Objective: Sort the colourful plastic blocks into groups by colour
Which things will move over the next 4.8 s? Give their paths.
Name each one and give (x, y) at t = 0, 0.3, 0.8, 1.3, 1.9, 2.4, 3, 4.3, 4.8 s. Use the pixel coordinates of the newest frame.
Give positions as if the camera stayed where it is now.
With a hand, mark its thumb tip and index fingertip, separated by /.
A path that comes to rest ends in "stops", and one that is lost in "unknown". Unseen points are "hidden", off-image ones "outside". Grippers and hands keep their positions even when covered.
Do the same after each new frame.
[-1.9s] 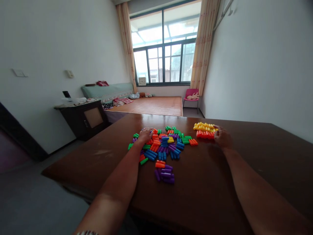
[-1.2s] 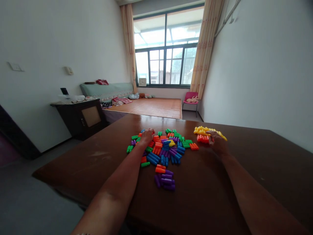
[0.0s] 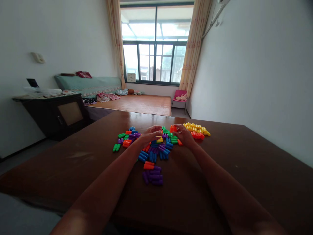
orange plastic block: (173, 129) (214, 133) (207, 138) (207, 139) (207, 139) hidden hidden hidden hidden
orange plastic block: hidden hidden hidden (146, 136) (153, 132) (191, 127) (208, 136) (205, 137) hidden
left hand: (162, 133)/(162, 129) (153, 127)/(153, 125) (147, 126)/(147, 124) (144, 138)/(147, 134) (160, 135)/(158, 131) (155, 125)/(156, 130) (154, 128)/(155, 132) (144, 137)/(146, 135) (141, 141)/(143, 139)
right hand: (174, 132)/(174, 126) (211, 133)/(213, 132) (207, 139)/(206, 134) (213, 136)/(212, 130) (167, 136)/(165, 129) (189, 130)/(190, 124) (208, 138)/(206, 133) (208, 134)/(205, 129) (206, 133)/(202, 129)

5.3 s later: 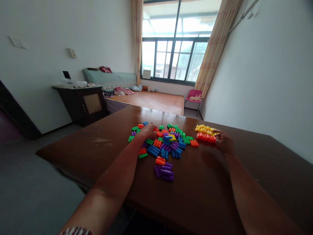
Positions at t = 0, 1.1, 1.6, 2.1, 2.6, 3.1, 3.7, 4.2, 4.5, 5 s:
orange plastic block: (194, 144) (194, 144) (194, 142) (200, 142) hidden hidden hidden (201, 142) stops
orange plastic block: hidden (158, 143) (158, 143) (158, 143) (158, 143) (157, 144) (161, 134) (175, 132) (196, 127) (204, 138)
yellow plastic block: (172, 138) (172, 138) (172, 138) (172, 138) (172, 138) (163, 134) hidden hidden hidden (165, 132)
left hand: (157, 132)/(157, 132) (167, 129)/(168, 128) (166, 130)/(167, 130) (166, 131)/(168, 131) (169, 140)/(171, 136) (157, 142)/(154, 139) (163, 138)/(163, 137) (175, 135)/(173, 132) (177, 136)/(175, 133) (170, 129)/(169, 128)
right hand: (218, 135)/(213, 131) (201, 143)/(206, 145) (194, 144)/(193, 139) (200, 145)/(200, 142) (190, 140)/(189, 140) (189, 142)/(188, 142) (186, 141)/(185, 141) (177, 139)/(176, 132) (197, 129)/(195, 126) (203, 139)/(203, 139)

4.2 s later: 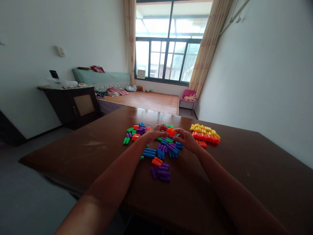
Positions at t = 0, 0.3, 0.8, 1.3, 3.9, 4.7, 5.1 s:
orange plastic block: (171, 132) (191, 126) (199, 137) (196, 138) (201, 139) hidden hidden
orange plastic block: (136, 137) (136, 137) (136, 137) (136, 137) (135, 138) (159, 130) (171, 136)
left hand: (171, 135)/(169, 132) (173, 136)/(171, 133) (166, 130)/(165, 128) (138, 116)/(138, 115) (142, 131)/(140, 129) (158, 133)/(164, 128) (170, 140)/(170, 133)
right hand: (173, 139)/(172, 132) (192, 129)/(190, 125) (198, 138)/(198, 138) (195, 142)/(192, 139) unknown

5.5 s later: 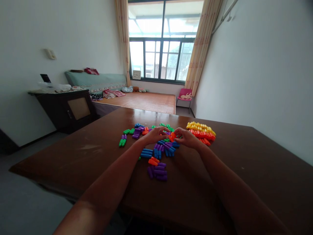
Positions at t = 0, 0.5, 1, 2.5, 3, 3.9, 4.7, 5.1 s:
orange plastic block: (173, 136) (214, 142) (213, 144) (213, 144) (213, 144) (213, 144) (213, 144) hidden
orange plastic block: hidden hidden (139, 121) (168, 138) (200, 134) (196, 134) hidden hidden
orange plastic block: (146, 131) (146, 131) (146, 131) (146, 131) (146, 131) (144, 132) (169, 135) (180, 132)
left hand: (169, 138)/(169, 134) (164, 134)/(165, 132) (144, 122)/(146, 119) (167, 141)/(171, 136) (163, 135)/(166, 132) (147, 134)/(149, 133) (170, 139)/(175, 131) (165, 136)/(167, 127)
right hand: (176, 139)/(176, 134) (212, 143)/(217, 145) (211, 136)/(214, 139) (171, 138)/(170, 137) (198, 135)/(201, 137) (195, 133)/(196, 134) (171, 137)/(172, 136) (181, 133)/(182, 132)

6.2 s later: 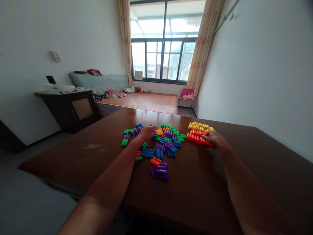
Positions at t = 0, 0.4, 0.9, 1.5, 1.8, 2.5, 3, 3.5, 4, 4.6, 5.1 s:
orange plastic block: hidden hidden hidden (173, 135) (179, 133) (207, 134) (206, 135) hidden hidden hidden hidden
orange plastic block: hidden hidden hidden hidden hidden hidden hidden (160, 129) (159, 132) (186, 129) (216, 137)
single green plastic peg: (138, 159) (138, 159) (138, 159) (143, 160) (143, 160) (142, 160) (141, 160) (141, 160) (141, 160) (141, 167) (139, 163)
left hand: (156, 131)/(158, 129) (157, 135)/(158, 134) (161, 135)/(161, 137) (171, 137)/(172, 136) (170, 135)/(172, 134) (165, 130)/(166, 131) (163, 130)/(164, 131) (158, 130)/(159, 127) (158, 133)/(159, 131) (171, 138)/(175, 130) (160, 125)/(163, 123)
right hand: (202, 136)/(205, 138) (199, 133)/(200, 134) (195, 133)/(196, 134) (174, 139)/(173, 137) (182, 135)/(182, 134) (205, 138)/(208, 140) (205, 138)/(207, 140) (203, 133)/(204, 134) (200, 127)/(200, 128) (190, 129)/(189, 129) (213, 138)/(216, 140)

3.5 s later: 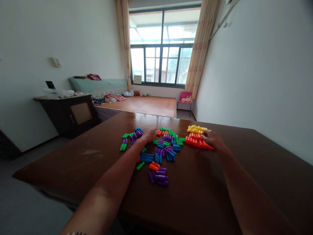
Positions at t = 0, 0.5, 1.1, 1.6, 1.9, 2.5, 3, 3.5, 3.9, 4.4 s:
orange plastic block: (159, 133) (158, 136) (185, 133) (215, 140) (208, 137) hidden hidden hidden hidden hidden
orange plastic block: (155, 166) (155, 166) (155, 166) (155, 166) (155, 166) (152, 160) hidden hidden hidden (157, 146)
bunch of purple blocks: (159, 177) (159, 177) (159, 177) (159, 177) (159, 177) (157, 167) (160, 149) (162, 143) stops
single green plastic peg: (140, 166) (140, 165) (140, 173) (138, 169) (135, 168) (135, 168) hidden hidden hidden hidden
blue plastic block: (147, 158) (147, 158) (147, 158) (147, 158) (147, 158) (144, 154) hidden hidden hidden (139, 148)
left hand: (157, 134)/(159, 131) (158, 137)/(158, 134) (170, 142)/(174, 134) (159, 129)/(162, 127) (151, 120)/(153, 118) (150, 152)/(153, 149) (159, 175)/(167, 169) (159, 154)/(159, 153) (158, 156)/(157, 156) (157, 158)/(160, 157)
right hand: (202, 136)/(203, 137) (199, 131)/(199, 131) (189, 133)/(188, 133) (212, 141)/(216, 143) (202, 134)/(204, 136) (161, 167)/(156, 158) (170, 146)/(173, 144) (163, 146)/(166, 140) (171, 142)/(171, 139) (176, 138)/(173, 138)

